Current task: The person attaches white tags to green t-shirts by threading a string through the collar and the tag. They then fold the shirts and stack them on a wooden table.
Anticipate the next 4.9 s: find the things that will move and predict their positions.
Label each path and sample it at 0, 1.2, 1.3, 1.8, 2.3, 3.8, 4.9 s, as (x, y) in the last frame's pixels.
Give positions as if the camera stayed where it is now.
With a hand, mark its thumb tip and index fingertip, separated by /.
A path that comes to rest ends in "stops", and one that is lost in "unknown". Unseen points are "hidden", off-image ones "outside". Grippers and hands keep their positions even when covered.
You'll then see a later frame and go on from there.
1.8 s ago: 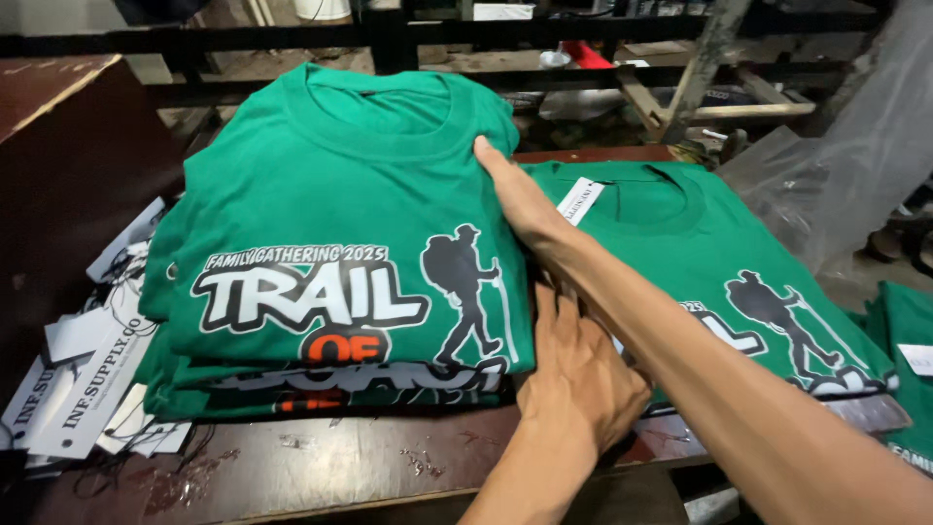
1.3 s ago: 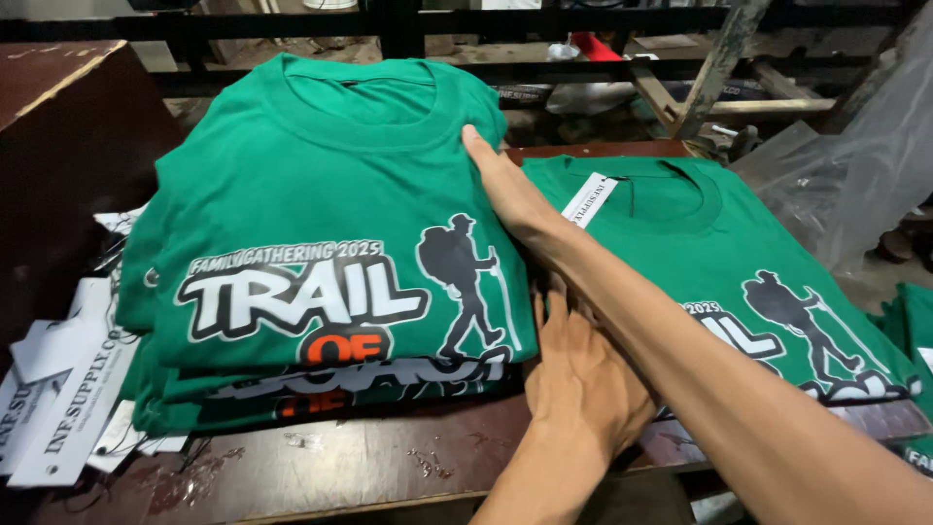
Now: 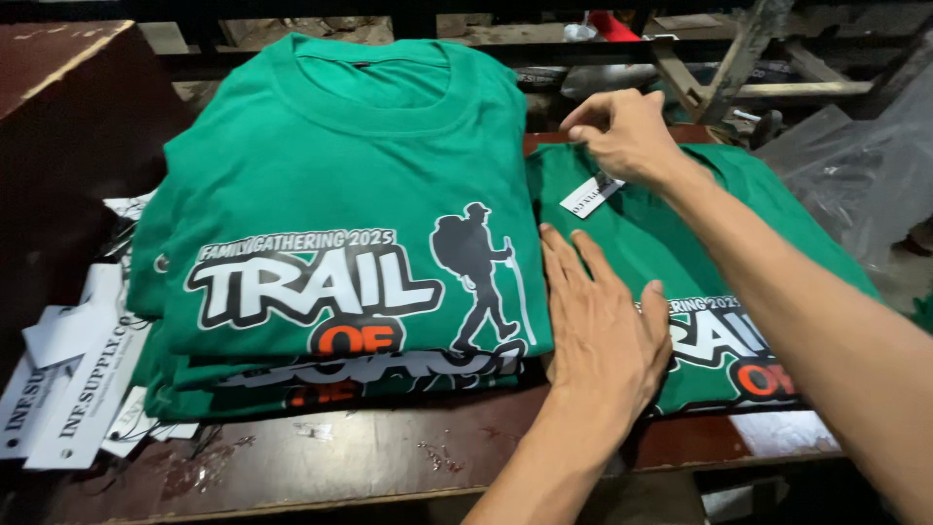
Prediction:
left hand: (657, 287)/(577, 232) (681, 309)/(583, 246) (678, 299)/(589, 243) (673, 285)/(593, 228) (666, 259)/(593, 208) (639, 200)/(600, 162) (612, 194)/(553, 159)
right hand: (571, 128)/(561, 132) (572, 153)/(574, 121) (637, 163)/(642, 134) (739, 158)/(749, 159) (689, 175)/(703, 185) (674, 174)/(661, 154) (690, 179)/(711, 161)

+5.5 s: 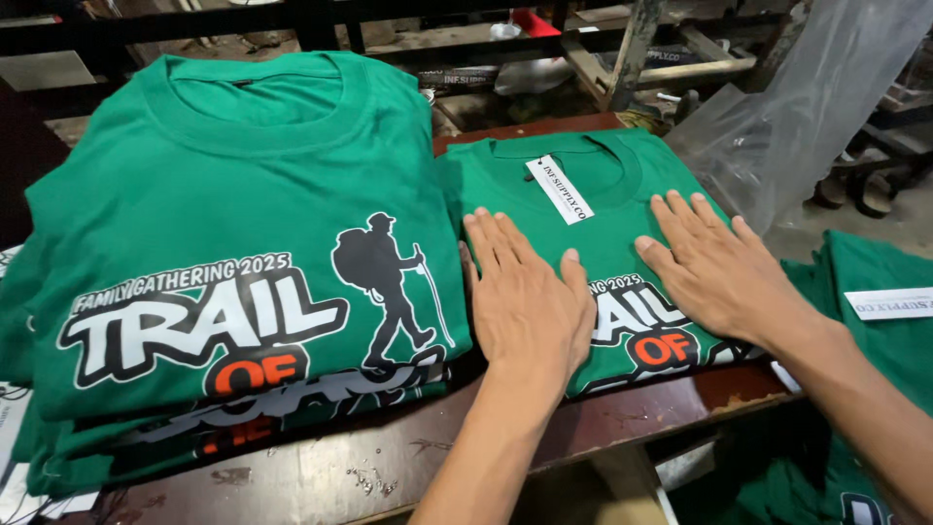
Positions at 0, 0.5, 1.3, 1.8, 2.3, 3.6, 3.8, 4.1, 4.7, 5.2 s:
left hand: (568, 256)/(496, 216) (576, 302)/(496, 250) (616, 285)/(529, 229) (595, 259)/(506, 214) (593, 265)/(504, 218) (604, 255)/(507, 211) (602, 284)/(510, 237) (596, 273)/(508, 233) (571, 275)/(501, 233) (336, 147)/(321, 132)
right hand: (645, 248)/(657, 201) (672, 275)/(688, 220) (657, 268)/(674, 217) (636, 227)/(648, 191) (592, 158)/(593, 132) (653, 271)/(634, 228) (611, 281)/(628, 222) (650, 259)/(672, 216) (621, 229)/(652, 205) (503, 170)/(503, 138)

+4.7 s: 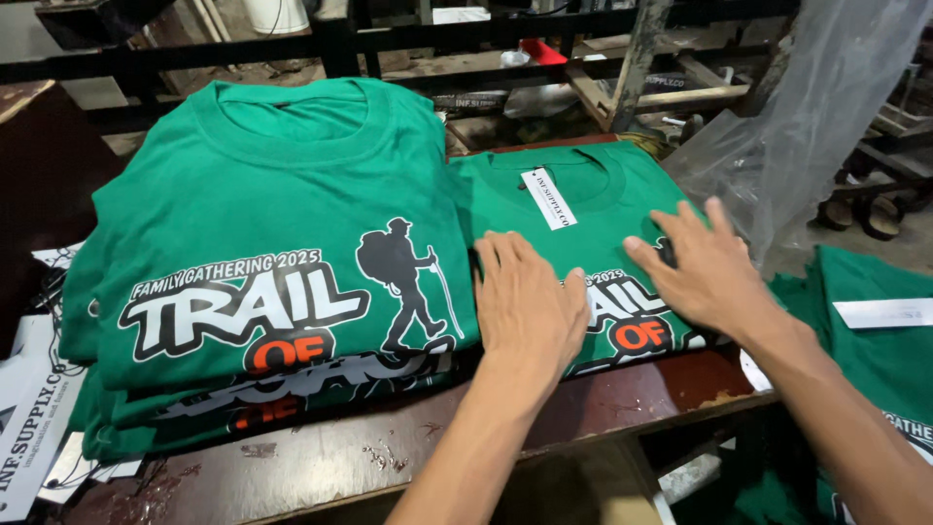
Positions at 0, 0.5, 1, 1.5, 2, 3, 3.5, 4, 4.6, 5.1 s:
stack of green printed t-shirts: (273, 260) (273, 260) (273, 260) (278, 256) (278, 256) (285, 289) (285, 284) stops
left hand: (577, 280)/(513, 241) (370, 157)/(356, 145) (232, 221)/(176, 209) (175, 221)/(118, 213) (201, 223)/(125, 197) (209, 262)/(138, 241) (152, 247)/(129, 226) (64, 446)/(19, 411) (45, 273)/(46, 298) (47, 277)/(58, 305)
right hand: (625, 240)/(655, 219) (516, 181)/(517, 153) (354, 182)/(379, 146) (380, 185)/(428, 154) (358, 188)/(427, 211) (381, 219)/(470, 206) (348, 150)/(413, 110) (334, 145)/(352, 124) stops

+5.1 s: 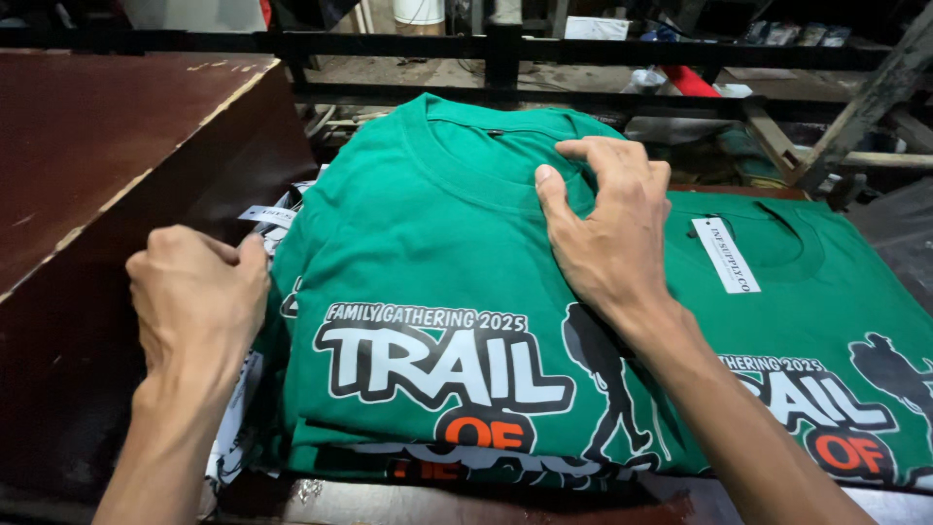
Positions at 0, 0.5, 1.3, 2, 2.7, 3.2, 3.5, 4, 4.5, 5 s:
white hang tag with black string: hidden (255, 237) (195, 218) (213, 246) (296, 155) (279, 218) (239, 294) (226, 265) (255, 262) (248, 229)
left hand: (248, 243)/(247, 268) (270, 240)/(248, 248) (157, 206)/(171, 234) (198, 265)/(199, 268) (257, 297)/(234, 294) (256, 276)/(241, 306) (228, 285)/(220, 336) (199, 219)/(238, 293) (286, 263)/(289, 241) (267, 256)/(261, 241)
right hand: (544, 174)/(554, 155) (545, 175)/(553, 154) (367, 207)/(366, 191) (285, 244)/(273, 238) (300, 205)/(306, 183) (308, 196)/(298, 191) (273, 253)/(278, 255) (265, 247)/(247, 235) (306, 284)/(287, 271) (297, 271)/(292, 263)

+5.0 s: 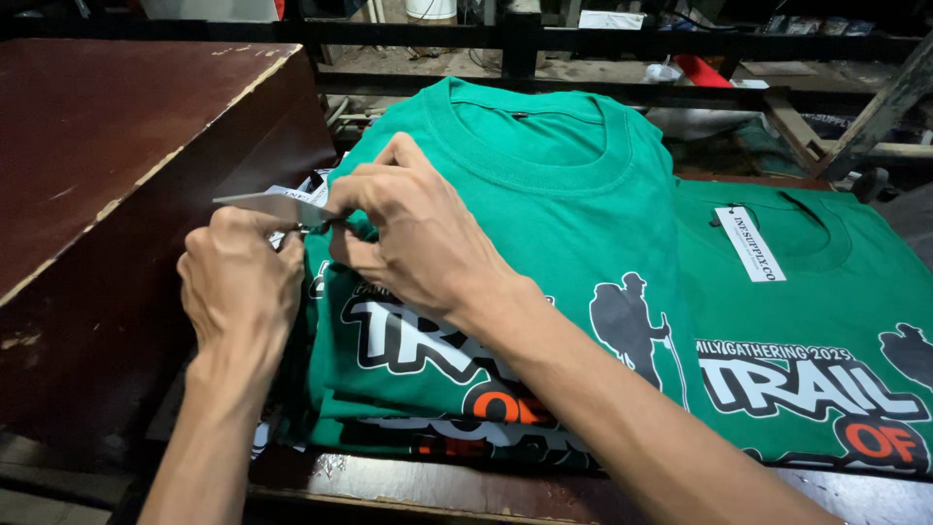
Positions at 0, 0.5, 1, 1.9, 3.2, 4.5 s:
white hang tag with black string: (277, 209) (288, 210) (318, 149) (262, 288) (331, 232) (454, 274)
left hand: (292, 237)/(286, 223) (289, 260)/(294, 217) (281, 216)/(279, 195) (287, 229)/(310, 209) (291, 237)/(289, 231) (481, 228)/(465, 214)
right hand: (326, 248)/(322, 240) (333, 254)/(321, 249) (342, 216)/(344, 245) (309, 266)/(341, 280) (393, 267)/(389, 247) (485, 223)/(475, 189)

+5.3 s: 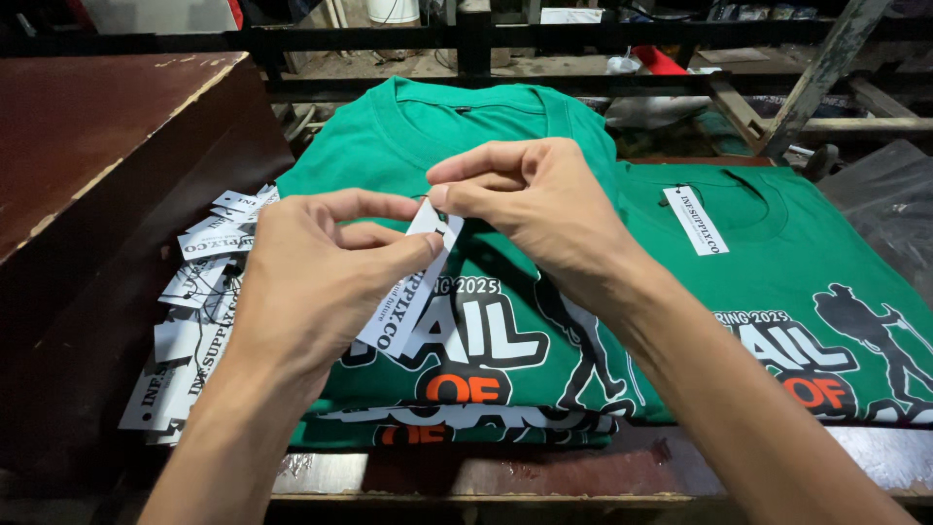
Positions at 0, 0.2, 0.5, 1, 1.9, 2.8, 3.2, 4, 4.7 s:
white hang tag with black string: (411, 280) (425, 282) (450, 278) (415, 271) (297, 264) (260, 286) (254, 295) (264, 295) (263, 295)
left hand: (442, 240)/(436, 224) (454, 247)/(447, 234) (478, 243)/(475, 223) (446, 248)/(441, 234) (309, 247)/(275, 245) (456, 115)/(459, 105) (428, 115)/(438, 114) (447, 114)/(452, 122) (450, 115)/(455, 121)
right hand: (431, 200)/(428, 191) (461, 186)/(459, 169) (517, 183)/(485, 173) (552, 159)/(584, 147) (543, 154)/(551, 144) (450, 108)/(455, 114) (467, 112)/(458, 101) (472, 109)/(468, 105) (469, 109)/(467, 105)

